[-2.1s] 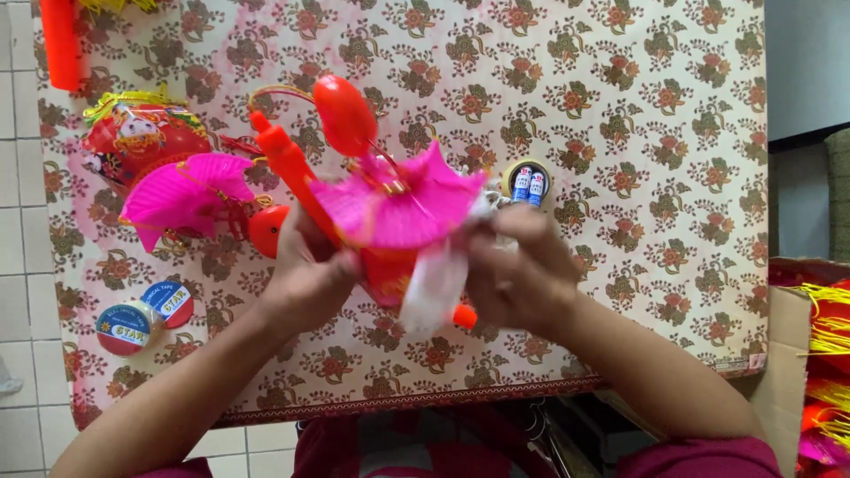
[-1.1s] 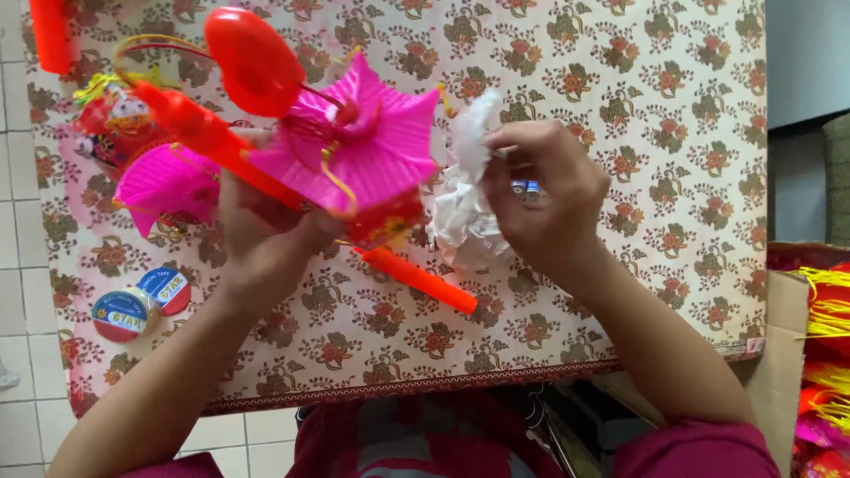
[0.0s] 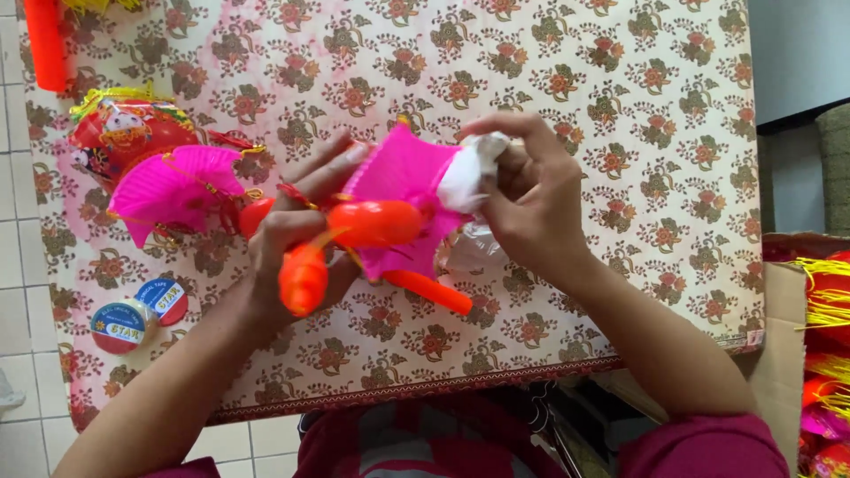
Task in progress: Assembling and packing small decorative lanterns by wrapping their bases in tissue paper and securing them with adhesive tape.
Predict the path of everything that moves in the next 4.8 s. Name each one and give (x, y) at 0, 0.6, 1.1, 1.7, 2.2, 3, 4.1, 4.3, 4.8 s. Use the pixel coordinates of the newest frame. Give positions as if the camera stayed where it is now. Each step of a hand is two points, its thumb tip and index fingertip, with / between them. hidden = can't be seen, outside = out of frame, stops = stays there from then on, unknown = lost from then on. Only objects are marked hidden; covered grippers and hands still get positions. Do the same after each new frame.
red lantern with pink roof and orange handle: (392, 206) (386, 208) (388, 208) (392, 218) (416, 225) (428, 241) (410, 226) (417, 233) (429, 228)
white tissue sheet: (471, 173) (469, 166) (509, 122) (444, 193) (479, 148) (517, 118) (482, 91) (465, 227) (466, 187)
left hand: (366, 257)/(348, 216) (365, 265)/(340, 251) (374, 280)/(324, 244) (371, 297)/(337, 260) (390, 284)/(379, 227) (407, 304)/(378, 271) (383, 275)/(374, 232) (407, 261)/(374, 251) (396, 268)/(372, 265)
right hand: (464, 177)/(476, 138) (478, 186)/(502, 157) (520, 156)/(533, 143) (455, 200)/(473, 190) (499, 161)/(517, 157) (557, 133)/(562, 138) (503, 145)/(511, 136) (516, 191)/(528, 178) (477, 176)/(488, 182)

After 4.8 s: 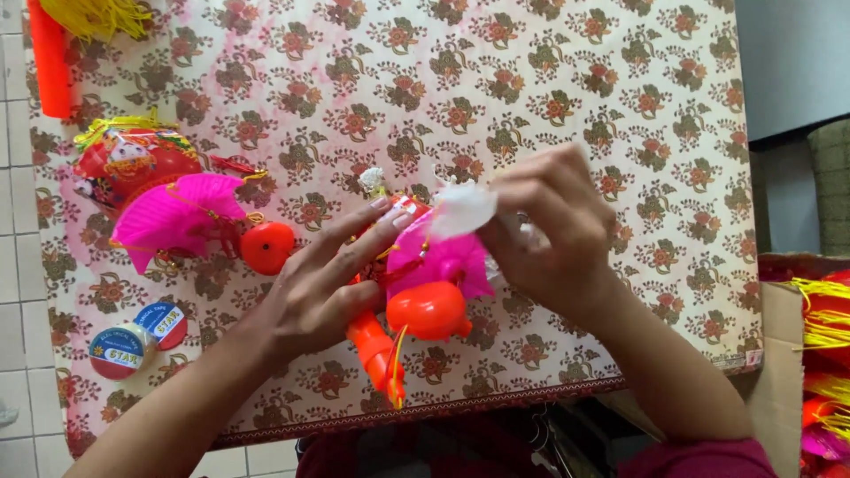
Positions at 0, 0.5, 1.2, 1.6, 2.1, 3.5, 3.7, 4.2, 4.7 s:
red lantern with pink roof and orange handle: (428, 252) (431, 280) (429, 256) (432, 246) (426, 245) (423, 270) (419, 261) (399, 200) (371, 232)
white tissue sheet: (465, 212) (491, 135) (445, 209) (473, 199) (457, 228) (470, 265) (473, 257) (469, 235) (480, 257)
left hand: (395, 293)/(371, 289) (404, 313)/(385, 283) (389, 301)/(373, 275) (397, 307)/(375, 281) (397, 295)/(389, 280) (393, 303)/(390, 273) (393, 302)/(381, 282) (391, 280)/(345, 249) (375, 285)/(338, 248)
right hand: (475, 202)/(487, 209) (536, 156)/(545, 145) (464, 213)/(484, 206) (500, 177)/(518, 168) (469, 217)/(471, 196) (457, 273)/(459, 214) (462, 257)/(458, 230) (462, 227)/(463, 204) (480, 251)/(472, 203)

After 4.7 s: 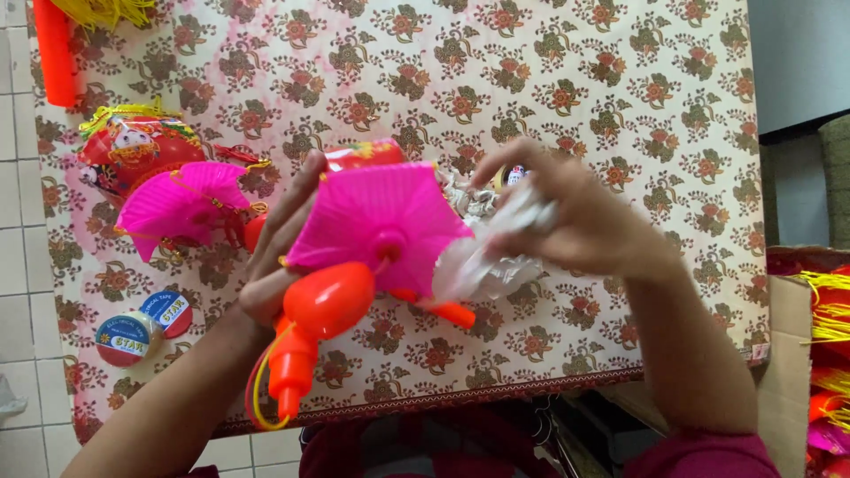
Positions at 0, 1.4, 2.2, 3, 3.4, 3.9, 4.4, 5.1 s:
red lantern with pink roof and orange handle: (376, 219) (408, 225) (426, 231) (429, 236) (438, 235) (427, 249) (432, 259) (371, 174)
white tissue sheet: (485, 246) (461, 227) (548, 211) (467, 254) (585, 127) (436, 255) (438, 248) (494, 119)
left hand: (379, 273)/(343, 234) (403, 279)/(376, 259) (402, 287)/(380, 272) (403, 287)/(392, 272) (393, 296)/(389, 266) (407, 286)/(404, 292) (409, 288)/(409, 292) (345, 225)/(296, 181)
right hand: (485, 240)/(478, 191) (464, 231)/(455, 216) (554, 209)/(556, 167) (460, 242)/(456, 214) (534, 139)/(565, 104) (456, 261)/(451, 239) (453, 255)/(456, 247) (501, 141)/(505, 110)

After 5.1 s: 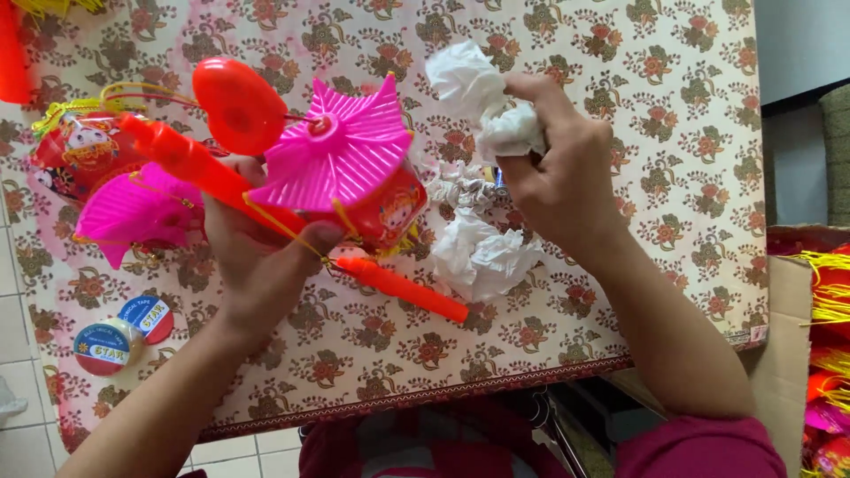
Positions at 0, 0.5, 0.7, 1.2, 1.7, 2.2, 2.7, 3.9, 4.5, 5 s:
red lantern with pink roof and orange handle: (352, 170) (341, 179) (367, 195) (629, 277) outside outside outside hidden hidden hidden
white tissue sheet: (485, 104) (401, 72) stops
red lantern with pink roof and yellow fringe: (113, 175) (113, 175) (113, 175) (113, 175) (113, 175) (113, 175) (113, 175) (113, 175) (209, 184) (313, 155)
orange lantern handle tube: (418, 296) (418, 296) (418, 296) (418, 296) (418, 296) (418, 296) (418, 296) (418, 296) (429, 286) (498, 261)
left hand: (325, 227)/(270, 179) (286, 199)/(264, 165) (275, 218)/(272, 154) (497, 255)/(520, 219) outside outside outside (143, 238)/(7, 163) (217, 231)/(175, 215) (324, 197)/(319, 153)
right hand: (491, 129)/(495, 94) (452, 184)/(450, 123) (406, 291)/(418, 171) (686, 419)/(846, 333) outside outside outside (360, 261)/(352, 242) (378, 313)/(377, 256) (465, 284)/(439, 252)

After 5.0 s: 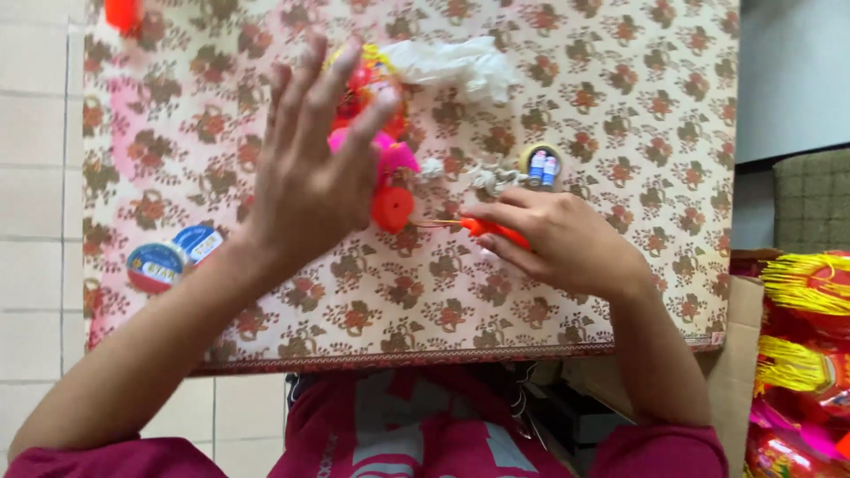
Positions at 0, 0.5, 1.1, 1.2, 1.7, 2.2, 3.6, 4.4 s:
orange lantern handle tube: (507, 235) (506, 245) (479, 243) (473, 245) (480, 236) (474, 230) (540, 191) (455, 257)
left hand: (387, 145)/(397, 105) (465, 236)/(472, 221) (461, 238)/(435, 220) (464, 244)/(431, 224) (466, 236)/(428, 229) (456, 221)/(444, 210) (439, 232)/(442, 223) (454, 255)/(473, 231)
right hand: (483, 244)/(463, 217) (495, 268)/(480, 210) (475, 247)/(474, 225) (473, 246)/(478, 222) (482, 241)/(499, 219) (478, 238)/(482, 210) (539, 199)/(556, 169) (516, 200)/(530, 155)

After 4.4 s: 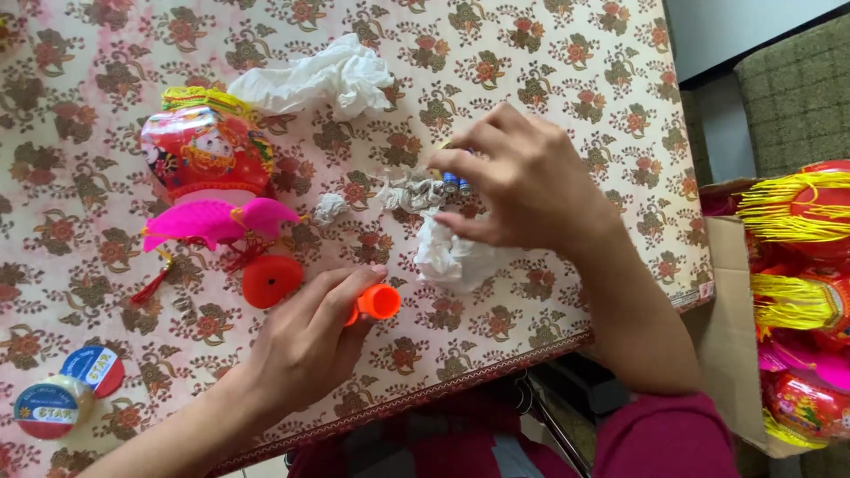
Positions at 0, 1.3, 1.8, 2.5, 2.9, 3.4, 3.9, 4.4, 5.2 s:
orange lantern handle tube: (377, 303) (391, 278) (382, 277) (374, 314) (370, 293) (377, 286) (373, 298) (436, 246) (394, 273)
blue and white battery: (452, 177) (434, 244) hidden hidden hidden hidden hidden hidden hidden
blue and white battery: (455, 165) (455, 165) (455, 165) (448, 163) (463, 266) (423, 299) (392, 302) (447, 242) hidden
left hand: (367, 307)/(377, 277) (367, 295)/(374, 275) (366, 295)/(355, 272) (341, 293)/(362, 280) (334, 283)/(355, 265) (346, 283)/(362, 259) (365, 297)/(369, 263) (381, 303)/(359, 276) (370, 294)/(367, 274)
right hand: (430, 216)/(428, 162) (452, 235)/(444, 224) (440, 192)/(436, 170) (449, 170)/(448, 158) (479, 263)/(478, 263) (428, 315)/(443, 305) (388, 313)/(378, 297) (429, 270)/(418, 221) (394, 279)/(382, 275)

